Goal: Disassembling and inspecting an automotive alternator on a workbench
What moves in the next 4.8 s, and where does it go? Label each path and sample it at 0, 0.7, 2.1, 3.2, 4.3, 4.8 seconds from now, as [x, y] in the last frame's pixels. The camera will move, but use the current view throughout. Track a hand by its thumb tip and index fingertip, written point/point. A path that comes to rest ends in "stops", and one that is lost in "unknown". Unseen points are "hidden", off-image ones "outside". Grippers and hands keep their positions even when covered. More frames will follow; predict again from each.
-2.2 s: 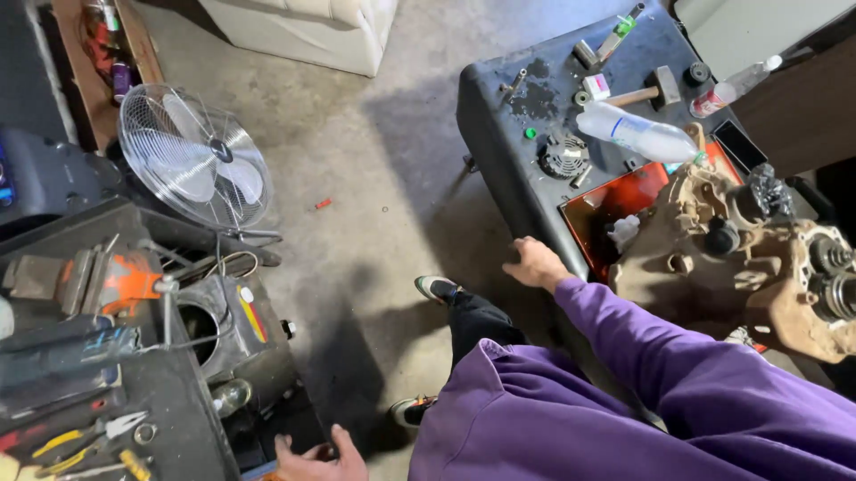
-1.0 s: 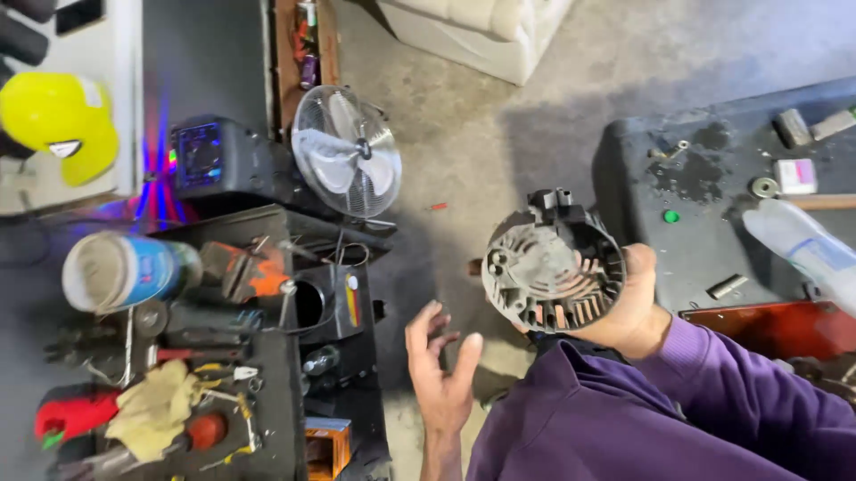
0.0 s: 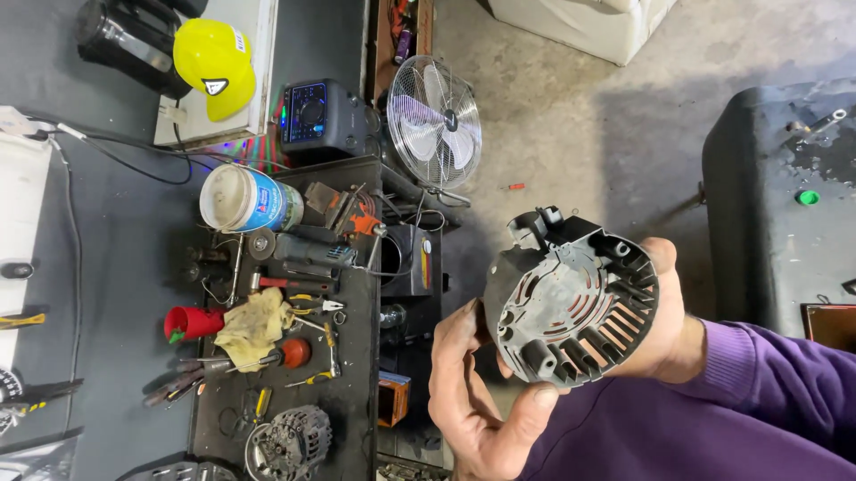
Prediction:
black vented alternator rear cover: [571, 305] [489, 350] [495, 421] [467, 380] [489, 410] [495, 448]
left hand: [544, 394]/[472, 312] [460, 434]/[392, 359] [442, 437]/[424, 418] [436, 394]/[411, 377] outside outside
right hand: [627, 282]/[544, 288] [563, 302]/[505, 329] [571, 386]/[501, 386] [522, 372]/[470, 339] [528, 354]/[503, 343] [513, 380]/[497, 377]

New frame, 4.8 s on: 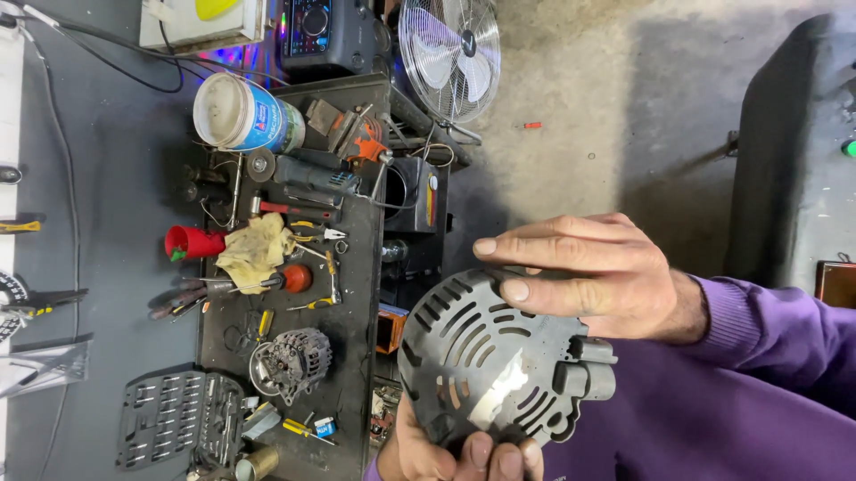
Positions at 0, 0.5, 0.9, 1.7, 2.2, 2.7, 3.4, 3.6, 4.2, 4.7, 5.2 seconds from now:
black vented alternator rear cover: [498, 358] [494, 375] [491, 334] [485, 313] [465, 309] [407, 371] [348, 453] [344, 431] [335, 465] [314, 414] [311, 400]
left hand: [508, 458]/[517, 449] [492, 394]/[533, 455] [468, 450]/[461, 436] [439, 402]/[436, 406] [413, 379]/[418, 390] [396, 436]/[378, 448] outside [349, 471]/[349, 470] outside [346, 430]/[330, 441] [346, 398]/[302, 412]
right hand: [522, 293]/[509, 284] [523, 310]/[505, 299] [531, 288]/[508, 261] [517, 287]/[491, 251] [491, 289]/[462, 245] [424, 352]/[399, 311] [399, 417]/[368, 390] [393, 393]/[358, 380] [399, 463]/[342, 422] [360, 422]/[292, 402] [344, 408]/[290, 384]

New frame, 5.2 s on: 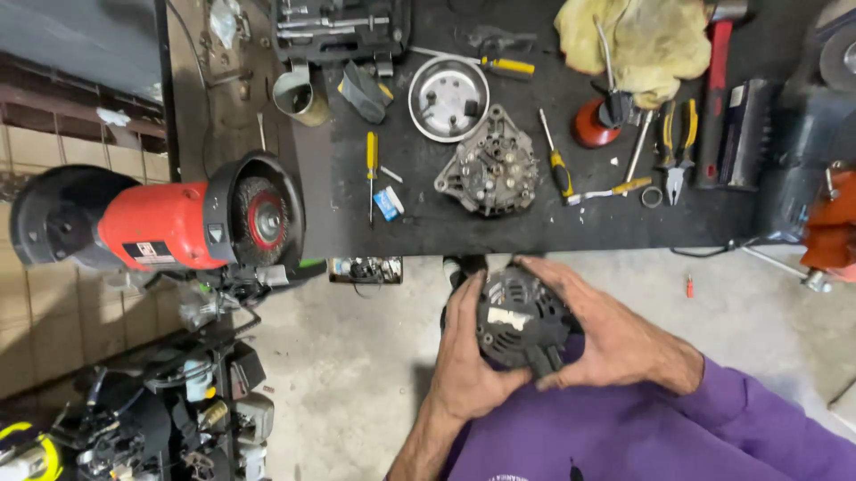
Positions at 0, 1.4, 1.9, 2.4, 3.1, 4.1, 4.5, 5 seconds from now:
black vented alternator rear cover: [524, 321] [339, 166] stops
gray metal alternator: [491, 168] [491, 168] [491, 168] [497, 168] [486, 185] [476, 192] [465, 200] [464, 205]
left hand: [531, 360]/[479, 274] [371, 174]/[301, 170] [513, 228]/[425, 165] [528, 211]/[448, 138] [525, 217]/[449, 167] [513, 217]/[478, 211] [501, 215]/[480, 212] [499, 238]/[490, 233]
right hand: [536, 386]/[524, 258] [539, 287]/[545, 249] [541, 208]/[547, 144] [508, 222]/[516, 122] [511, 228]/[501, 139] [524, 176]/[450, 167] [499, 180]/[431, 179] [499, 193]/[442, 153]

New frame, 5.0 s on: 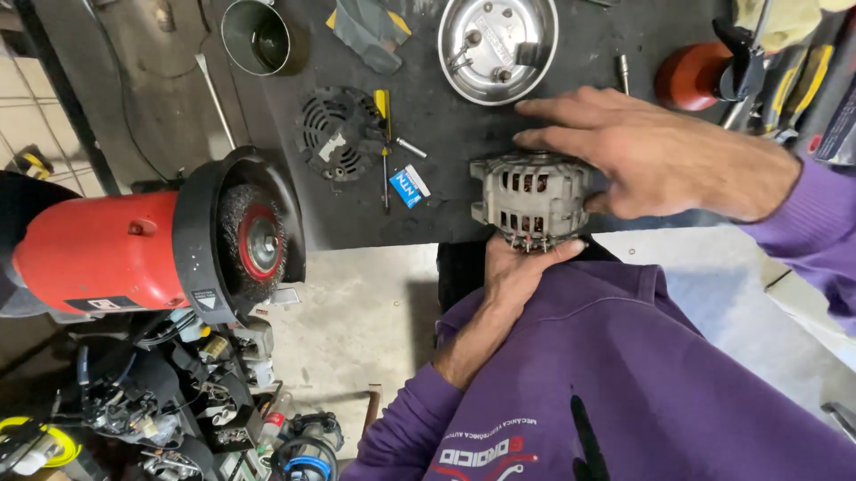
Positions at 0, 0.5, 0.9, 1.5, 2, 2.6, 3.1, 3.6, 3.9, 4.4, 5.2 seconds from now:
gray metal alternator: [532, 196] [541, 187] [544, 181] [561, 185] [559, 187] [564, 188] [546, 181] stops
pliers with yellow and black handles: [784, 107] [784, 107] [784, 107] [784, 107] [784, 107] outside outside [533, 461] [414, 410] [400, 340] [324, 298]
left hand: [578, 240]/[553, 220] [583, 237]/[554, 215] [548, 253]/[481, 207] [563, 239]/[553, 175] [566, 244]/[548, 175] [573, 248]/[555, 177] [559, 269]/[532, 218] [597, 389]/[608, 338] [558, 371]/[578, 359] [560, 319]/[568, 319] [539, 282]/[554, 295]
right hand: [598, 200]/[521, 141] [605, 208]/[615, 163] [574, 254]/[572, 249] [567, 239]/[570, 243] [752, 167]/[764, 165] [751, 97]/[807, 98] outside [635, 368]/[628, 364] [630, 401]/[604, 413] [567, 349]/[582, 374] [551, 305]/[555, 331]

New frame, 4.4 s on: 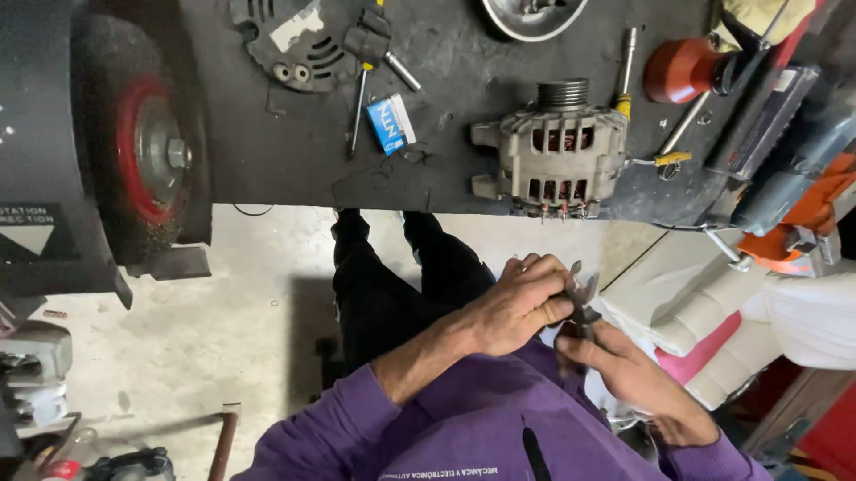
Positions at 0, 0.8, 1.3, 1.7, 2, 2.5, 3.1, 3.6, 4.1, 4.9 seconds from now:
pliers with yellow and black handles: [582, 310] [580, 262] [579, 263] [578, 262] [579, 264] [575, 262] [574, 259] [574, 260] [564, 262] [563, 259]
left hand: [570, 304]/[573, 305] [569, 259]/[572, 276] [566, 252]/[569, 265] [564, 252]/[563, 263] [566, 255]/[564, 265] [562, 251]/[556, 261] [563, 250]/[557, 257] [562, 251]/[557, 258] [552, 254]/[558, 261] [553, 245]/[557, 253]
right hand: [556, 340]/[570, 366] [560, 289]/[557, 319] [555, 277]/[554, 308] [552, 274]/[549, 299] [551, 278]/[549, 296] [545, 265]/[541, 284] [544, 261]/[540, 286] [543, 261]/[543, 286] [544, 273]/[553, 286] [544, 261]/[559, 266]

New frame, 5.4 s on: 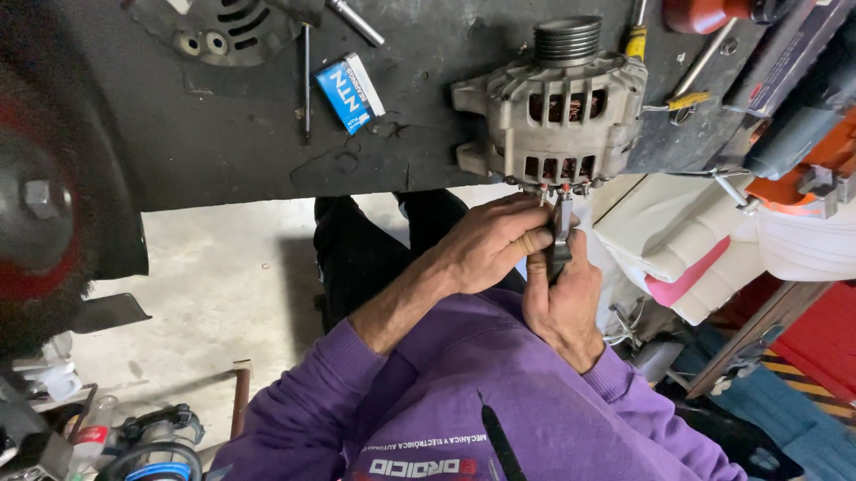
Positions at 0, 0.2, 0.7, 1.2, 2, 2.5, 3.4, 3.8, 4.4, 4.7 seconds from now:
pliers with yellow and black handles: [560, 244] [560, 244] [547, 249] [538, 249] [537, 250] [542, 254] [537, 250] stops
left hand: [549, 232]/[556, 234] [548, 231]/[557, 229] [541, 243]/[549, 243] [536, 232]/[548, 233] [536, 228]/[554, 227] [539, 236]/[558, 236] [542, 225]/[570, 215] [539, 225]/[568, 215] stops
right hand: [541, 243]/[552, 250] [540, 241]/[553, 248] [526, 260]/[546, 252] [518, 255]/[545, 232] [517, 252]/[542, 242] [518, 262]/[546, 253] [518, 249]/[546, 245] [516, 247]/[544, 240] stops

